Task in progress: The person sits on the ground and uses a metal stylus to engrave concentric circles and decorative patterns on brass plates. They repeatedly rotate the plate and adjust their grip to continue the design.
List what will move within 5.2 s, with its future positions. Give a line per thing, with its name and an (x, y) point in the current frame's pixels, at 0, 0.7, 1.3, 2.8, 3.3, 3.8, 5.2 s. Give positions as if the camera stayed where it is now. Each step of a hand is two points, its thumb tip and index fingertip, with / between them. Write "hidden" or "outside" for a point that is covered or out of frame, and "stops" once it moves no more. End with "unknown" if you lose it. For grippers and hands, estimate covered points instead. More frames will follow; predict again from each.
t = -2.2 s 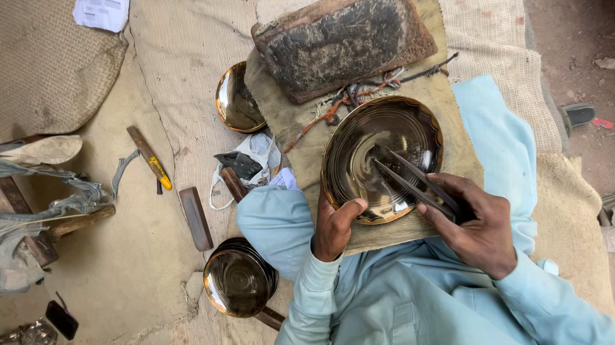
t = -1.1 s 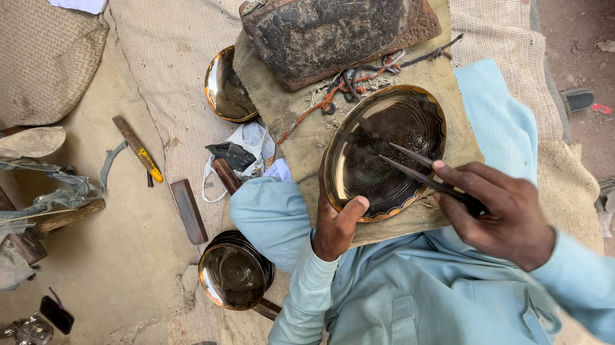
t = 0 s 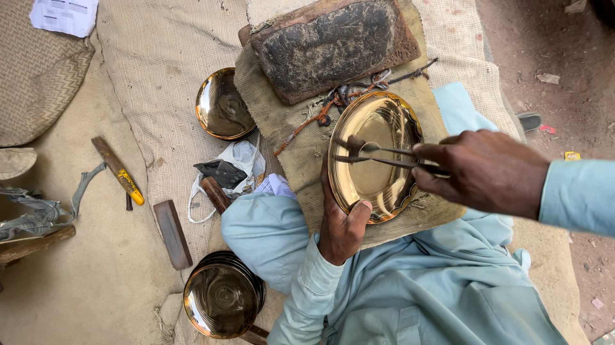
metal divider compass: (404, 158) (391, 168) (403, 170) (436, 165) (437, 168) (434, 163) (423, 166)
polished brass plate: (375, 157) (373, 169) (371, 162) (223, 290) stops
polished brass plate: (224, 103) (224, 103) (224, 103) (225, 96) (196, 154) (377, 144) (384, 150)
left hand: (363, 207)/(335, 150) (364, 206)/(334, 148) (363, 206)/(333, 146) (230, 118)/(191, 134) (184, 178)/(169, 166) (329, 195)/(311, 140) (363, 204)/(361, 169)
right hand: (413, 178)/(410, 157) (405, 180)/(377, 172) (439, 209)/(393, 169) (428, 193)/(430, 162) (431, 193)/(430, 161) (436, 187)/(435, 144) (429, 192)/(419, 152)

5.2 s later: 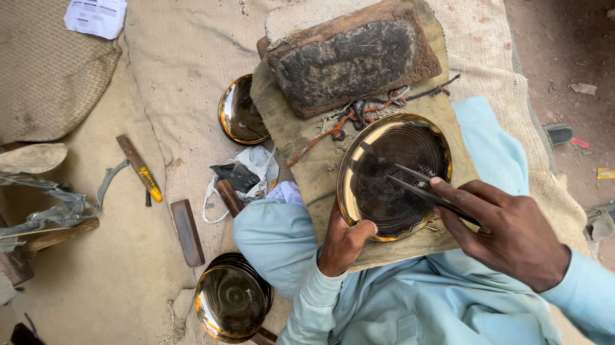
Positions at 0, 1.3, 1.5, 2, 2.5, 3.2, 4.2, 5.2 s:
metal divider compass: (434, 193) (405, 178) (408, 192) (382, 176) (405, 174) (444, 205) (457, 191) (461, 195)
polished brass plate: (394, 177) (389, 180) (393, 183) (390, 179) (398, 176) (221, 303) (225, 305) (225, 305)
polished brass plate: (243, 111) (243, 111) (243, 111) (243, 111) (243, 111) (243, 111) (243, 111) (283, 198)
left hand: (370, 226)/(371, 189) (373, 226)/(378, 200) (380, 227)/(386, 193) (384, 224)/(385, 188) (381, 229)/(384, 193) (199, 320)/(191, 316) (238, 141)/(240, 143) (264, 227)/(266, 216)
right hand: (439, 220)/(431, 179) (441, 190)/(453, 184) (424, 211)/(395, 169) (399, 212)/(408, 198) (464, 170)/(468, 142) (454, 230)/(419, 201) (451, 219)/(443, 184) (470, 214)/(460, 178)

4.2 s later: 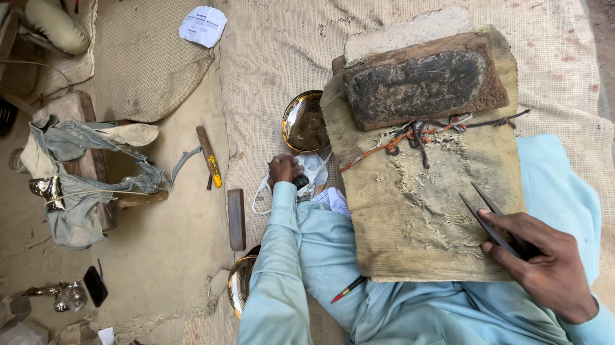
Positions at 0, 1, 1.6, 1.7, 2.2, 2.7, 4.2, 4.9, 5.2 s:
metal divider compass: (495, 222) (498, 227) (466, 229) (460, 223) (458, 222) (463, 208) (466, 205) (454, 218) (457, 206)
polished brass plate: (306, 122) (331, 197) (422, 192) (423, 192) (422, 190) (423, 191) (433, 201) (431, 194) (439, 192)
left hand: (291, 147)/(292, 148) (303, 224)/(306, 216) (397, 229)/(399, 213) (399, 230)/(401, 219) (399, 228)/(404, 215) (407, 228)/(409, 212) (418, 236)/(416, 193) (418, 234)/(419, 197) (416, 234)/(421, 208)
right hand: (485, 248)/(481, 213) (505, 246)/(500, 210) (462, 247)/(474, 219) (458, 244)/(469, 215) (456, 243)/(468, 214) (478, 233)/(469, 198) (461, 218)/(441, 197) (486, 260)/(447, 211) (501, 233)/(459, 209)

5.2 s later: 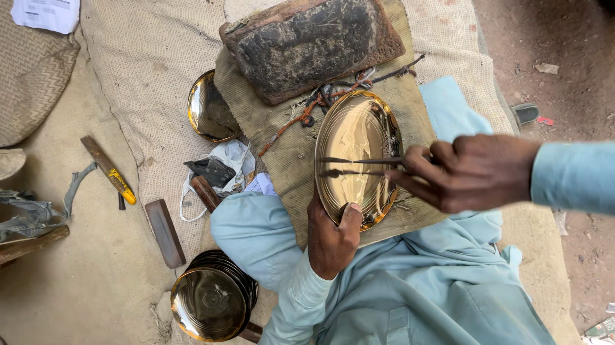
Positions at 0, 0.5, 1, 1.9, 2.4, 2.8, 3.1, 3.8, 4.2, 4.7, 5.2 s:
metal divider compass: (384, 166) (341, 163) (391, 177) (418, 159) (423, 156) (428, 176) (411, 174) (385, 163) stops
polished brass plate: (358, 160) (330, 183) (201, 304) (195, 318) stops
polished brass plate: (212, 105) (212, 105) (212, 105) (198, 133) (270, 174) (330, 148) (335, 148) stops
left hand: (351, 205)/(350, 176) (292, 230)/(298, 210) (205, 317)/(190, 337) (178, 154)/(176, 145) (264, 228)/(246, 199) (326, 194)/(318, 169) (335, 191)/(326, 164) (335, 193)/(328, 164) (334, 194)/(330, 166) (334, 195)/(332, 168) (335, 196)/(335, 172)
right hand: (427, 183)/(386, 169) (397, 172)/(385, 151) (400, 204)/(382, 177) (411, 184)/(414, 152) (423, 182)/(423, 153) (428, 198)/(430, 164) (411, 194)/(411, 160) (394, 186)/(385, 149) (393, 186)/(383, 150) stops

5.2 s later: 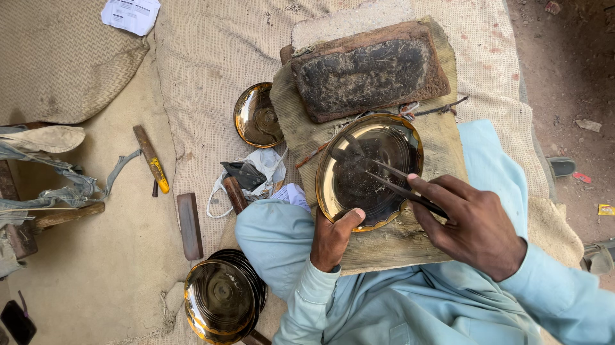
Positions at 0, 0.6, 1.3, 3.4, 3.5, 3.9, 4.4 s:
metal divider compass: (408, 188) (365, 167) (390, 183) (384, 183) (405, 184) (419, 207) (448, 197)
polished brass plate: (369, 172) (363, 171) (366, 173) (335, 218) (265, 264) (219, 296) (220, 300)
left hand: (359, 213)/(362, 191) (361, 212)/(366, 198) (363, 212)/(363, 197) (276, 255)/(278, 236) (217, 284)/(203, 274) (195, 302)/(179, 299) (260, 133)/(239, 141)
right hand: (416, 211)/(408, 177) (404, 170)/(406, 150) (398, 186)/(415, 202) (423, 197)/(391, 181) (437, 210)/(394, 191) (427, 231)/(405, 205) (435, 220)/(439, 188)

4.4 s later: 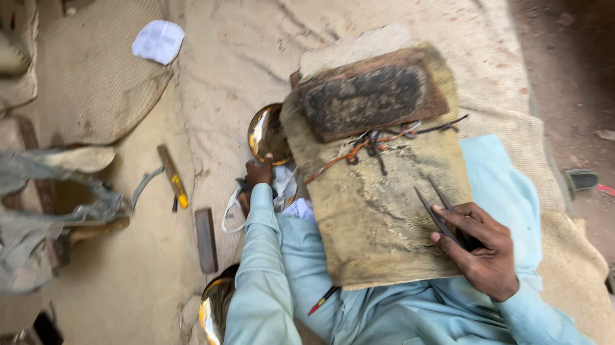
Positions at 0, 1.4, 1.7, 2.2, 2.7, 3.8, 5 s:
metal divider compass: (444, 217) (455, 222) (442, 221) (438, 218) (437, 217) (421, 201) (418, 195)
polished brass plate: (270, 134) (401, 203) (397, 201) (396, 198) (392, 200) (392, 201) (385, 201)
left hand: (269, 154)/(250, 162) (372, 226)/(369, 189) (377, 231)/(373, 191) (374, 226)/(367, 186) (373, 231)/(365, 182) (378, 231)/(367, 182) (381, 228)/(366, 176)
right hand: (433, 238)/(436, 208) (458, 246)/(461, 210) (448, 245)/(443, 209) (446, 241)/(437, 203) (442, 241)/(437, 203) (455, 228)/(425, 198) (442, 200)/(450, 191)

